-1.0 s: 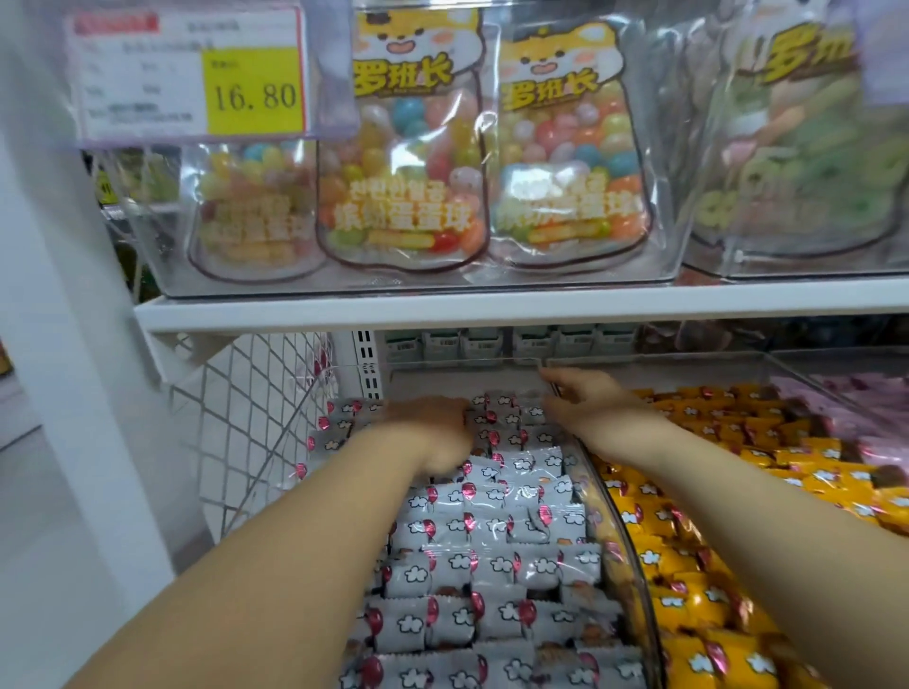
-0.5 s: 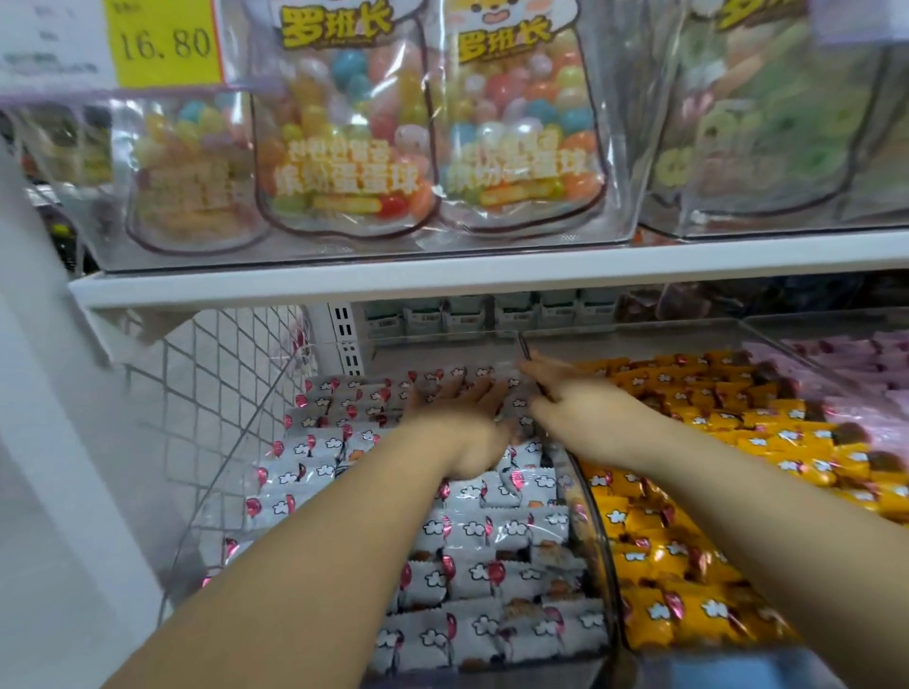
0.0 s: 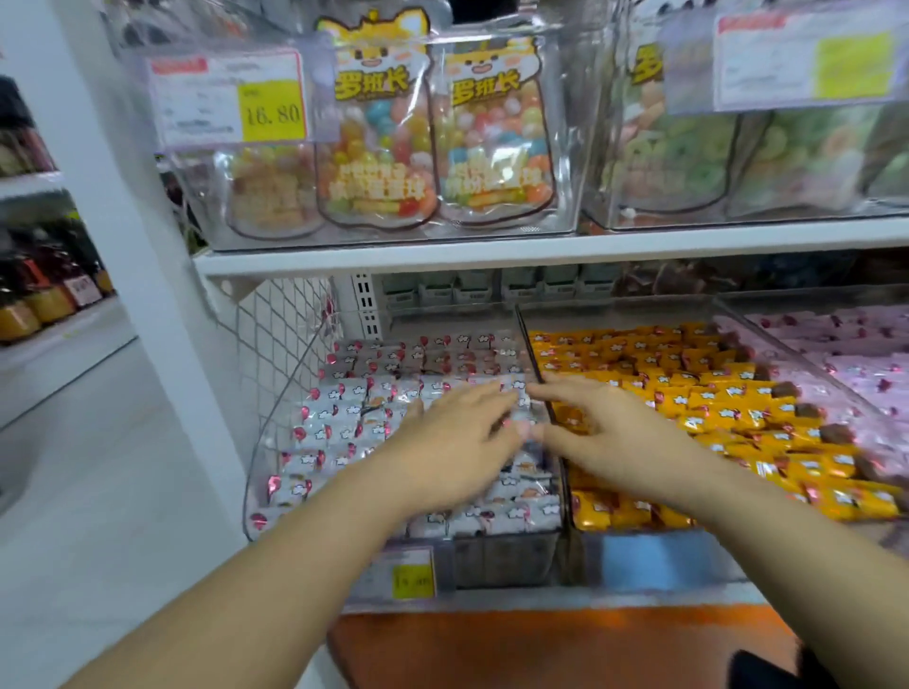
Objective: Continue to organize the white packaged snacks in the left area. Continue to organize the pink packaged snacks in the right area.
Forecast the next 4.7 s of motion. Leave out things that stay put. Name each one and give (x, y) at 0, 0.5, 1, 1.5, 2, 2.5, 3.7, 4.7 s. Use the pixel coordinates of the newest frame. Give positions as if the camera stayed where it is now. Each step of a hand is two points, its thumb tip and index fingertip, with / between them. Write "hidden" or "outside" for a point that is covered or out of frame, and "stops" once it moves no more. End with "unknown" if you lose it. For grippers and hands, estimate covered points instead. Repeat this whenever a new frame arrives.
left hand: (529, 419)/(521, 381) (530, 482)/(533, 435) (344, 407)/(358, 393) (353, 390)/(370, 394) (397, 498)/(386, 434) (403, 429)/(400, 396) (759, 483)/(702, 422) (858, 367)/(841, 347)
right hand: (521, 422)/(511, 371) (540, 458)/(517, 381) (472, 466)/(460, 444) (462, 461)/(455, 440) (423, 524)/(377, 497) (465, 481)/(431, 437) (768, 483)/(729, 428) outside

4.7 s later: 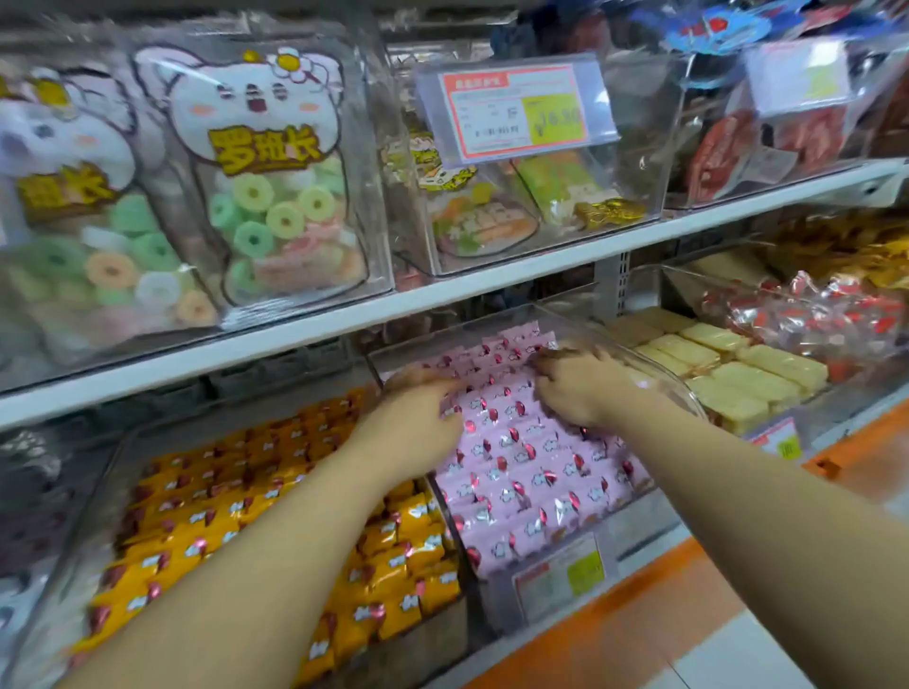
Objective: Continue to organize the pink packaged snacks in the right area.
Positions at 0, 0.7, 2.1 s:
left hand: (458, 409)/(458, 385) (491, 346)/(495, 364) (495, 467)/(484, 428)
right hand: (536, 374)/(529, 367) (529, 367)/(527, 344) (508, 467)/(503, 419)

